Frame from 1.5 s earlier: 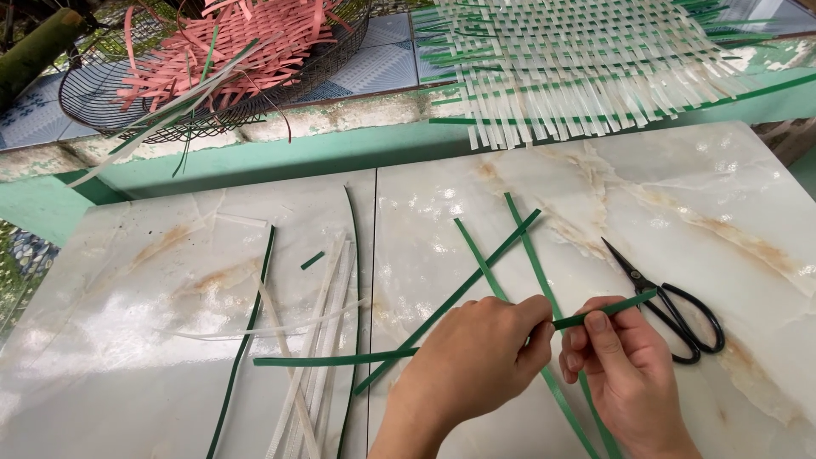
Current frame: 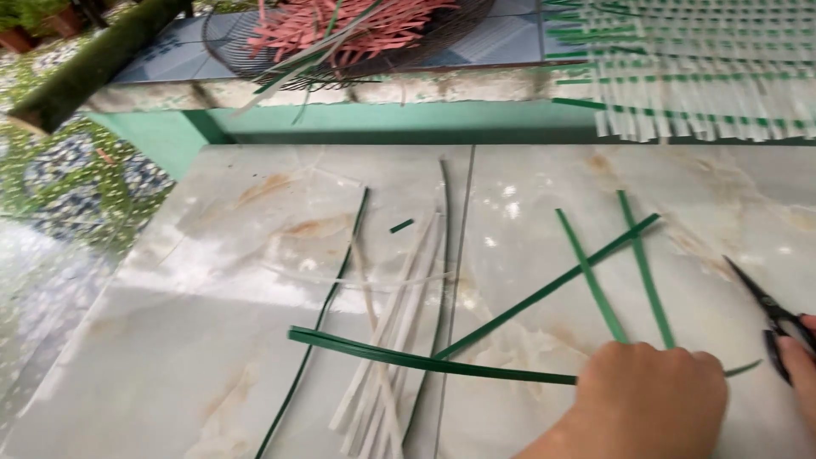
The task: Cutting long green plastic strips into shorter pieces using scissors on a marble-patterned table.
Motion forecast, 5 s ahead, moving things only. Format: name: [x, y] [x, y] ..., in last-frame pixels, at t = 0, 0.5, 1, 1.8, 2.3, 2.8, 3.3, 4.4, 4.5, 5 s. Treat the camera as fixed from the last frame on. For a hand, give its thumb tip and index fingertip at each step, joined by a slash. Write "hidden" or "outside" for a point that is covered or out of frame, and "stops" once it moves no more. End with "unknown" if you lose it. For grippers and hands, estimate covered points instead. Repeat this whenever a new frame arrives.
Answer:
black scissors: hidden hidden [767, 324] [696, 346] [660, 364] [658, 363] [655, 364] [657, 358] [671, 359] [671, 354]
long green plastic strip: [523, 375] [526, 367] [525, 348] [537, 302] [529, 326] [519, 325] [544, 315] [544, 317] [561, 323] [555, 322]
left hand: [678, 397]/[684, 395] [651, 408]/[662, 410] [643, 357]/[649, 351] [597, 270]/[605, 307] [620, 298]/[618, 337] [620, 309]/[599, 343] [628, 314]/[601, 335] [627, 310]/[600, 327] [646, 320]/[613, 339] [643, 315]/[611, 330]

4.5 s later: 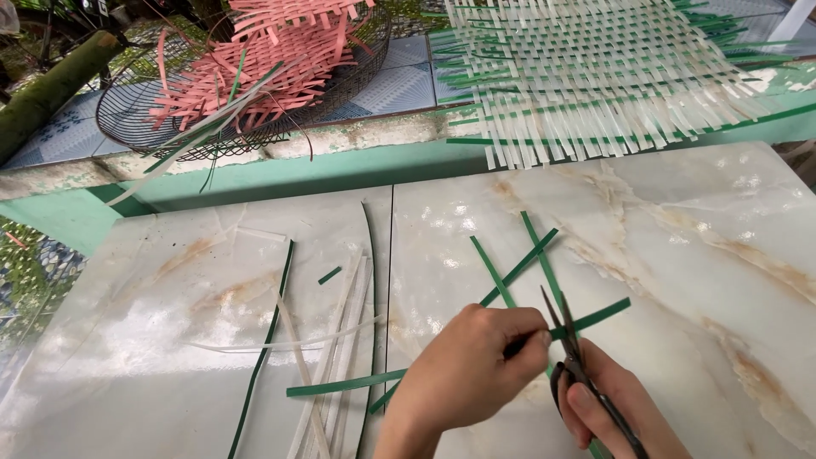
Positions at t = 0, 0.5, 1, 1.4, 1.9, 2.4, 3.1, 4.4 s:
black scissors: [576, 367] [579, 361] [584, 364] [579, 362] [588, 373] [582, 368] [666, 317] [672, 318]
long green plastic strip: [464, 358] [458, 359] [460, 361] [450, 361] [459, 366] [424, 371] [426, 378] [596, 345]
left hand: [535, 341]/[508, 366] [531, 337]/[504, 359] [539, 339]/[514, 366] [530, 337]/[500, 361] [540, 348]/[507, 373] [531, 342]/[501, 370] [529, 351]/[539, 384] [557, 350]/[540, 371]
right hand: [563, 375]/[542, 379] [561, 373]/[564, 393] [563, 374]/[569, 399] [560, 377]/[580, 401] [591, 405]/[545, 386] [563, 377]/[592, 406] [674, 339]/[684, 323] [794, 302]/[778, 318]

